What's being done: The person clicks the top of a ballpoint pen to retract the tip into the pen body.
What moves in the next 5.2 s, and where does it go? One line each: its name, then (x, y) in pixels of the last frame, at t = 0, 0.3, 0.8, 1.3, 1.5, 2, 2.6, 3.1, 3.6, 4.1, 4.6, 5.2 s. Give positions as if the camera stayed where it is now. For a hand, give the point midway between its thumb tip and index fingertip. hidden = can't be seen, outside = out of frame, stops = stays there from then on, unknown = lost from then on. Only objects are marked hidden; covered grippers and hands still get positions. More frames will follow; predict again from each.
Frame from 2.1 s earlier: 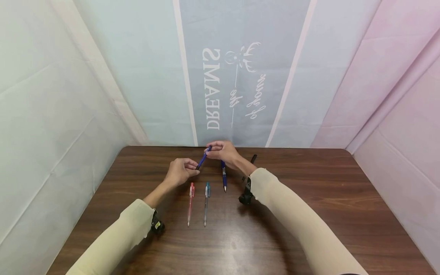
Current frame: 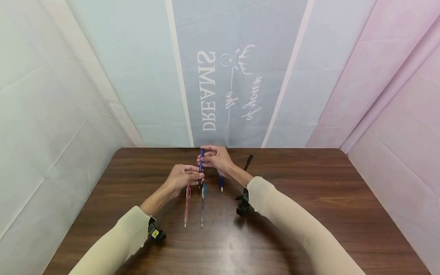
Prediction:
blue pen with black grip: (201, 168) (201, 169) (199, 169) (197, 171) (195, 174) (190, 179) (184, 184) (181, 193) (178, 200) (177, 205) stops
left hand: (204, 175) (204, 175) (203, 176) (199, 179) (198, 180) (193, 185) (186, 191) (183, 199) (180, 204) (180, 208) stops
right hand: (203, 153) (202, 154) (202, 153) (199, 156) (198, 157) (193, 162) (187, 169) (185, 176) (182, 180) (180, 182) stops

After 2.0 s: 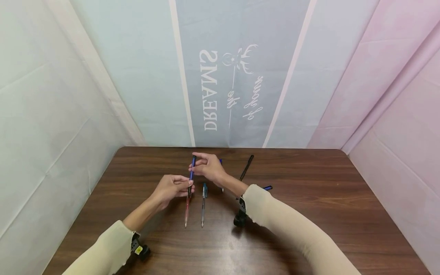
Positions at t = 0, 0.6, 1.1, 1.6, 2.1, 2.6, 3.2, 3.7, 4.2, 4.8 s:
blue pen with black grip: (191, 176) (186, 182) (182, 191) (179, 197) (178, 202) (178, 205) (177, 204) stops
left hand: (194, 184) (187, 189) (184, 197) (181, 203) (181, 207) (180, 206) (178, 206) (178, 204) (179, 199) (190, 187)
right hand: (194, 161) (189, 168) (186, 174) (183, 178) (181, 181) (181, 183) (181, 185) (181, 184) (187, 179) (203, 172)

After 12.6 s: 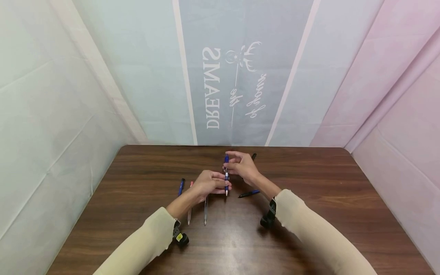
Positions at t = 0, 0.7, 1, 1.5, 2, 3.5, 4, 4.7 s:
blue and silver retractable pen: (226, 176) (224, 179) (223, 181) (222, 191) (220, 199) (216, 200) (216, 202) (214, 215)
left hand: (232, 183) (229, 185) (228, 187) (226, 194) (224, 201) (221, 208) (221, 209) (221, 199)
right hand: (228, 159) (226, 164) (225, 165) (223, 171) (222, 176) (221, 184) (221, 186) (227, 183)

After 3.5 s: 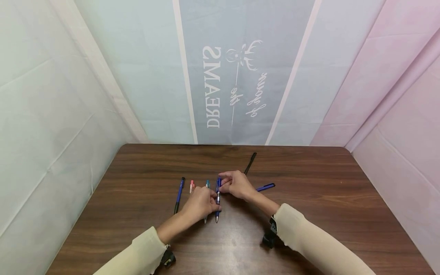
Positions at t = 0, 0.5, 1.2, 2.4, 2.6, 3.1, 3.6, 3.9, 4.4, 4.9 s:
left hand: (222, 207) (222, 208) (222, 199) (243, 189) (247, 190) (252, 191) (253, 195) stops
right hand: (222, 184) (222, 185) (228, 183) (260, 181) (263, 184) (268, 187) (270, 186) (270, 187) stops

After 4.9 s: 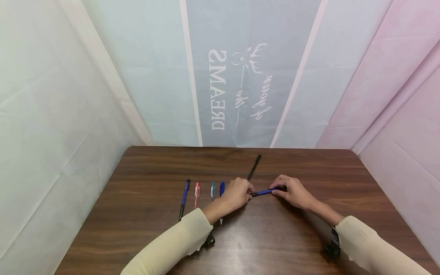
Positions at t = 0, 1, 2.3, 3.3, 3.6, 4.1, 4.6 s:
left hand: (257, 197) (258, 197) (267, 198) (268, 198) (267, 198) (268, 200) (264, 200)
right hand: (275, 193) (274, 183) (263, 167) (262, 170) stops

